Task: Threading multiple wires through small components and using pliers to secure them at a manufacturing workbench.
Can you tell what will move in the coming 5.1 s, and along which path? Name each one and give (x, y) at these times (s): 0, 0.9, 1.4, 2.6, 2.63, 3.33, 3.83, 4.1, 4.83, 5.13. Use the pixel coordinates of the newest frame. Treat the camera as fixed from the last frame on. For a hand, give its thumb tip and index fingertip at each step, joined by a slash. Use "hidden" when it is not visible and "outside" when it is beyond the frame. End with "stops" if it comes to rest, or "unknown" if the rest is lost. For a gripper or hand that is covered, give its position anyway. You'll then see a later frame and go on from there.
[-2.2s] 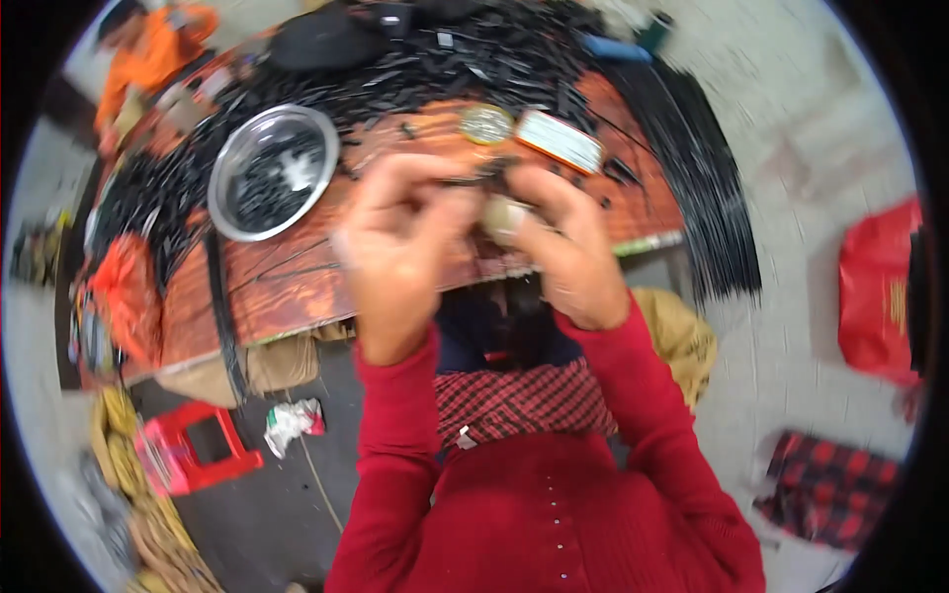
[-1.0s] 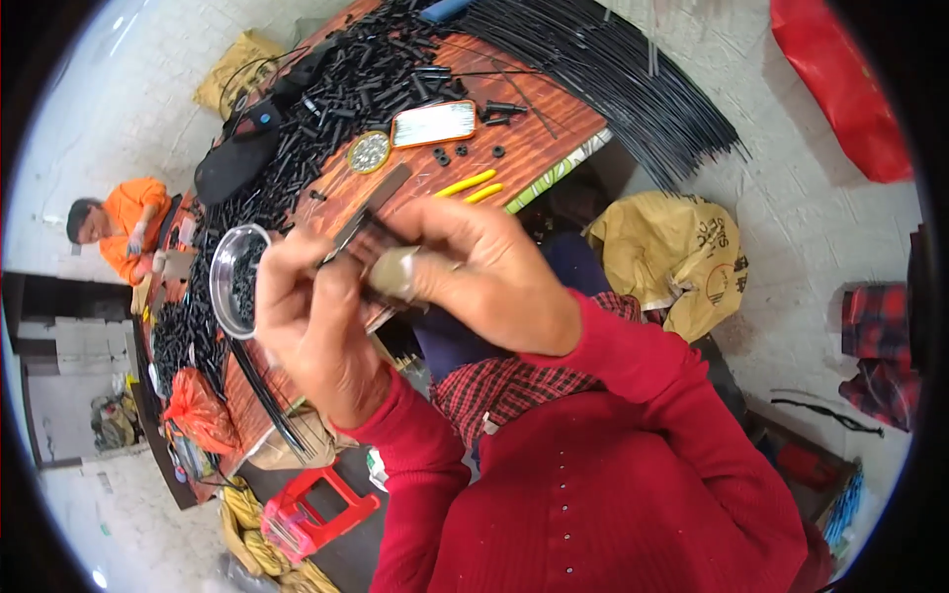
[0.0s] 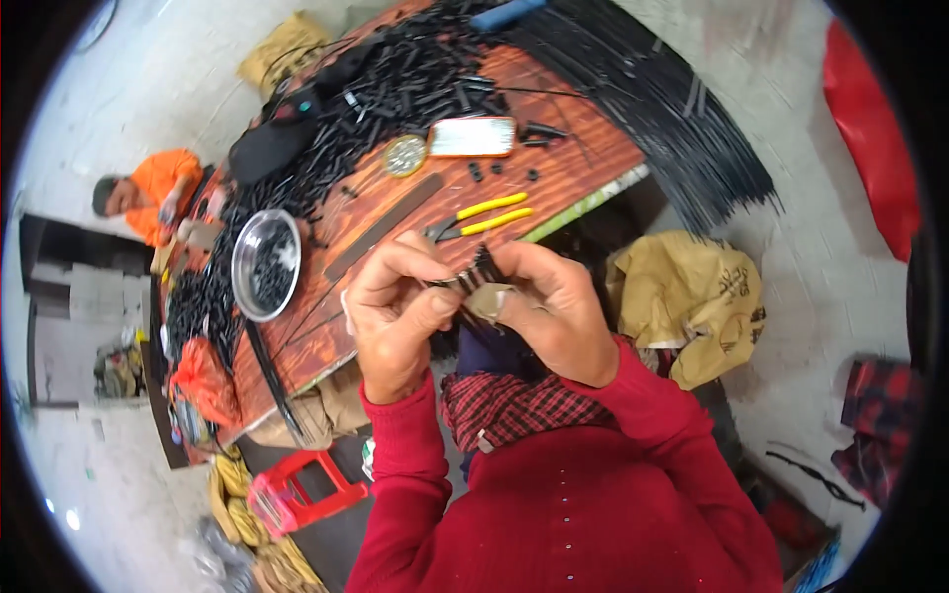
bundle of black ribs threaded on wire: (486, 314) (553, 276) (542, 264) (456, 313) stops
small black plastic notched ring: (532, 175) (517, 161) (506, 152) (404, 234) (406, 233) (404, 216) (401, 223) (405, 230) (410, 237) (410, 245)
left hand: (455, 293)/(444, 273) (538, 176)/(541, 170) (499, 151)/(508, 140) (378, 231)/(402, 208) (380, 230)/(403, 207) (381, 209)/(413, 189) (376, 211)/(392, 200) (385, 216)/(395, 209) (391, 219)/(388, 219) (389, 241)/(397, 225)
right hand: (488, 293)/(474, 276) (545, 248)/(530, 229) (555, 226)/(536, 218) (442, 281)/(435, 269) (443, 280)/(434, 268) stops

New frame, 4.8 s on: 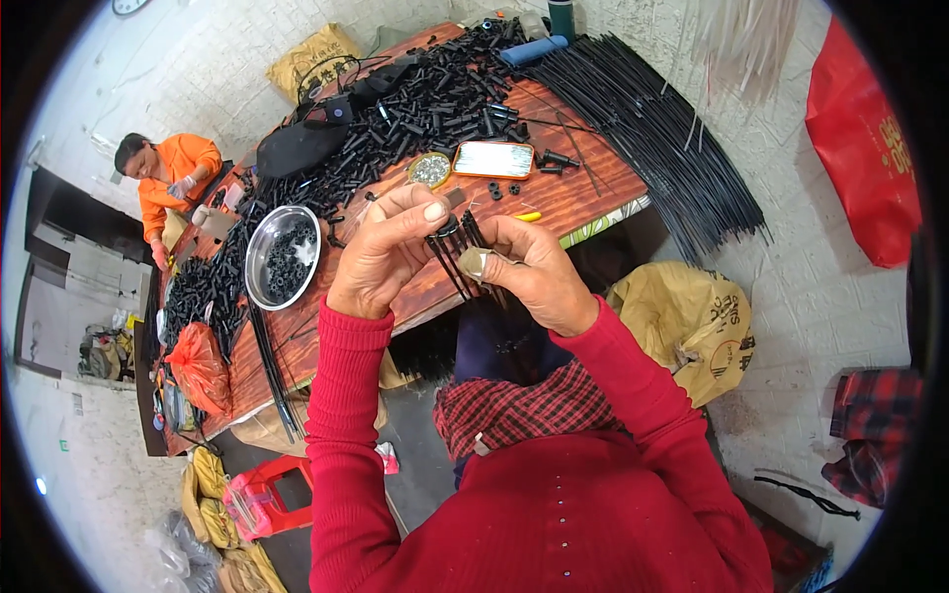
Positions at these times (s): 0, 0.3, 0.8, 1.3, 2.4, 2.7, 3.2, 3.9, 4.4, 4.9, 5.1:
bundle of black ribs threaded on wire: (477, 289) (480, 292) (488, 291) (502, 301) (475, 303) (470, 309) (474, 308) (463, 309) (475, 310) (475, 296) (480, 282)
small black plastic notched ring: (445, 224) (447, 228) (460, 226) (478, 228) (426, 230) (415, 235) (411, 235) (406, 246) (410, 243) (434, 229) (438, 224)
left hand: (431, 206)/(426, 207) (431, 221)/(436, 211) (455, 253)/(446, 208) (467, 252)/(465, 199) (438, 253)/(430, 211) (424, 255)/(415, 214) (419, 256)/(412, 212) (421, 263)/(412, 213) (424, 258)/(428, 214) (454, 252)/(431, 204) (467, 243)/(435, 191)
right hand: (469, 258)/(459, 249) (473, 258)/(458, 250) (482, 255)/(466, 244) (501, 259)/(482, 248) (451, 275)/(457, 266) (456, 276)/(461, 264) (447, 271)/(451, 268) (443, 283)/(463, 274) (446, 277)/(453, 266) (448, 279)/(445, 291) (486, 261)/(495, 230)

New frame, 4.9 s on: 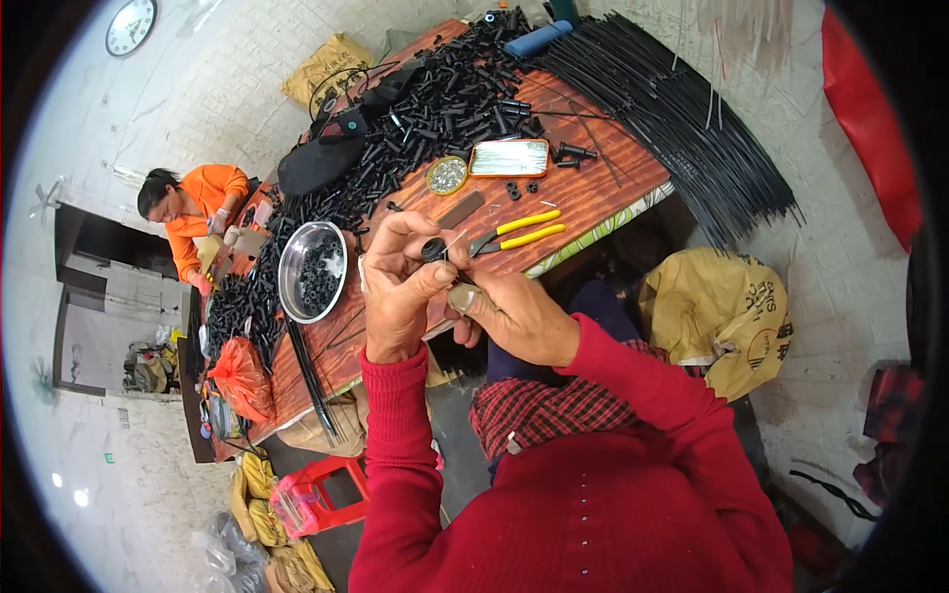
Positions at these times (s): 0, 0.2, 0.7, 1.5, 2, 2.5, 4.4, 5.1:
bundle of black ribs threaded on wire: (482, 311) (482, 300) (503, 301) (438, 318) (470, 318) (477, 321) (476, 338) (490, 329)
small black plastic notched ring: (433, 251) (435, 245) (462, 230) (389, 253) (425, 238) (438, 237) (454, 252) (448, 245)
yellow-handled pliers: (513, 233) (513, 233) (513, 233) (507, 229) (503, 208) (503, 200) (549, 272) (548, 244)
left hand: (453, 273)/(428, 225) (465, 262)/(430, 212) (485, 241)/(461, 196) (396, 260)/(422, 254) (438, 240)/(453, 208) (452, 244)/(460, 207) (466, 258)/(490, 218) (460, 259)/(484, 215)
right hand: (454, 296)/(457, 305) (487, 278)/(496, 244) (502, 224)/(502, 223) (524, 231)/(532, 230) (576, 212)/(529, 197) (582, 192)/(527, 175) (583, 268)/(594, 256) (584, 263)/(571, 252)

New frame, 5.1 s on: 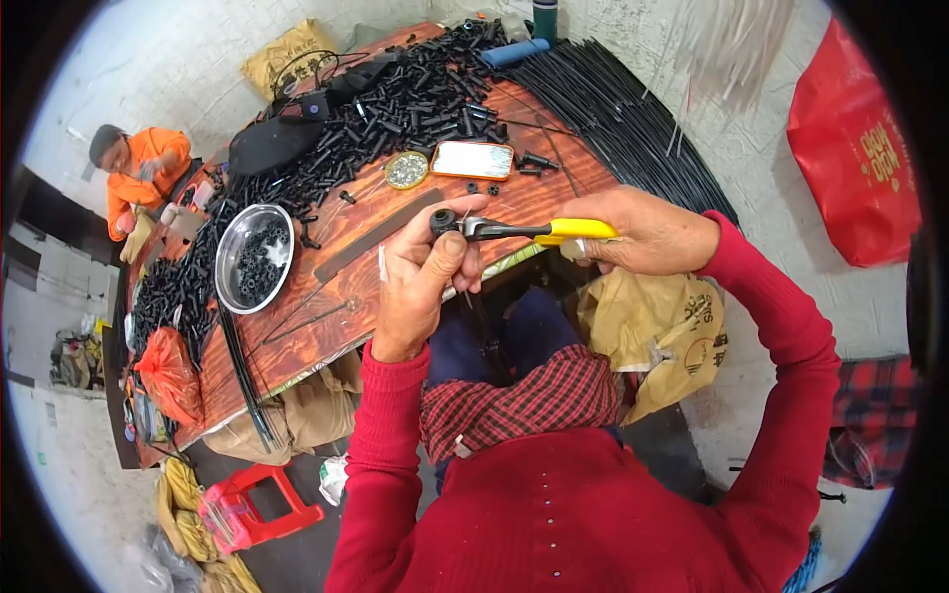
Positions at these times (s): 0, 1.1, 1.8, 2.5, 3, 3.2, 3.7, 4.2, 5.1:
bundle of black ribs threaded on wire: (477, 311) (467, 314) (461, 317) (379, 295) (369, 274) (369, 273) (374, 269) (379, 267) (429, 320)
small black plastic notched ring: (442, 222) (437, 224) (432, 226) (319, 242) (323, 233) (325, 231) (325, 228) (331, 222) (362, 238)
yellow-handled pliers: (541, 231) (535, 225) (522, 273) (428, 188) (400, 183) (399, 183) (394, 180) (389, 119) (424, 280)
left hand: (461, 234)/(476, 199) (450, 232)/(472, 204) (416, 232)/(464, 202) (312, 244)/(332, 215) (320, 235)/(339, 212) (322, 235)/(342, 212) (322, 230)/(342, 208) (327, 225)/(349, 203) (408, 232)/(414, 241)
right hand: (574, 253)/(557, 243) (569, 238)/(551, 220) (543, 277)/(541, 326) (433, 207)/(444, 197) (423, 176)/(427, 171) (420, 178)/(424, 171) (412, 175)/(418, 169) (396, 142)/(411, 141) (433, 251)/(435, 220)

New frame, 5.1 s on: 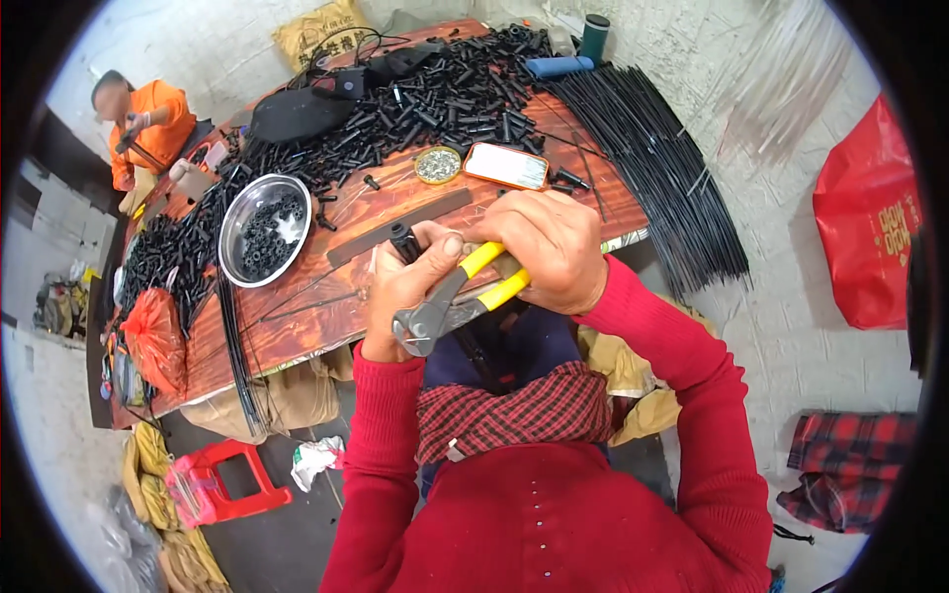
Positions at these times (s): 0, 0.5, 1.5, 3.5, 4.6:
bundle of black ribs threaded on wire: (460, 329) (469, 326) (467, 322) (486, 317) (487, 316)
small black plastic notched ring: (400, 233) (422, 229) (425, 228) (455, 221) (461, 219)
yellow-handled pliers: (467, 289) (556, 206) (537, 219) (541, 181) (532, 180)
left hand: (452, 234)/(455, 244) (469, 231)/(476, 245) (470, 231)/(478, 240) (457, 229)/(479, 194) (461, 227)/(482, 193)
right hand: (479, 260)/(488, 229) (514, 235)/(506, 220) (506, 252)/(496, 224) (508, 218)/(496, 217) (497, 214)/(486, 205)

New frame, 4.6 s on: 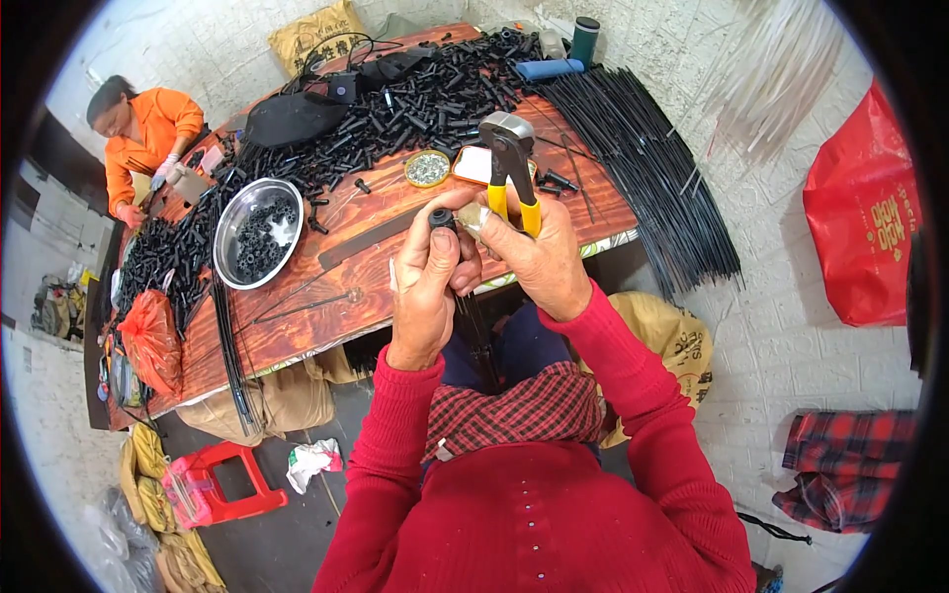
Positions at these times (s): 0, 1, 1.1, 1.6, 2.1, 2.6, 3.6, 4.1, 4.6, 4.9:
bundle of black ribs threaded on wire: (467, 314) (464, 319) (465, 321) (464, 324) (463, 324) (473, 326) (465, 321) (466, 326) (477, 326) (456, 273)
small black plastic notched ring: (442, 219) (439, 220) (438, 224) (434, 222) (433, 230) (440, 233) (420, 225) (423, 224) (435, 226) (437, 198)
yellow-handled pliers: (512, 181) (538, 251) (534, 248) (528, 252) (524, 251) (534, 247) (502, 237) (523, 224) (518, 233) (534, 246)
left hand: (441, 227)/(463, 194) (434, 228)/(468, 190) (437, 229)/(470, 196) (435, 230)/(465, 215) (431, 237)/(463, 219) (443, 239)/(471, 219) (421, 230)/(444, 192) (402, 226)/(456, 202) (425, 228)/(470, 210) (468, 288)/(475, 258)
right hand: (477, 214)/(466, 205) (542, 267)/(532, 270) (544, 269)/(532, 268) (540, 267)/(529, 277) (540, 273)/(524, 279) (559, 265)/(540, 272) (546, 254)/(541, 232) (548, 244)/(549, 227) (549, 251)/(552, 230) (540, 267)/(546, 272)

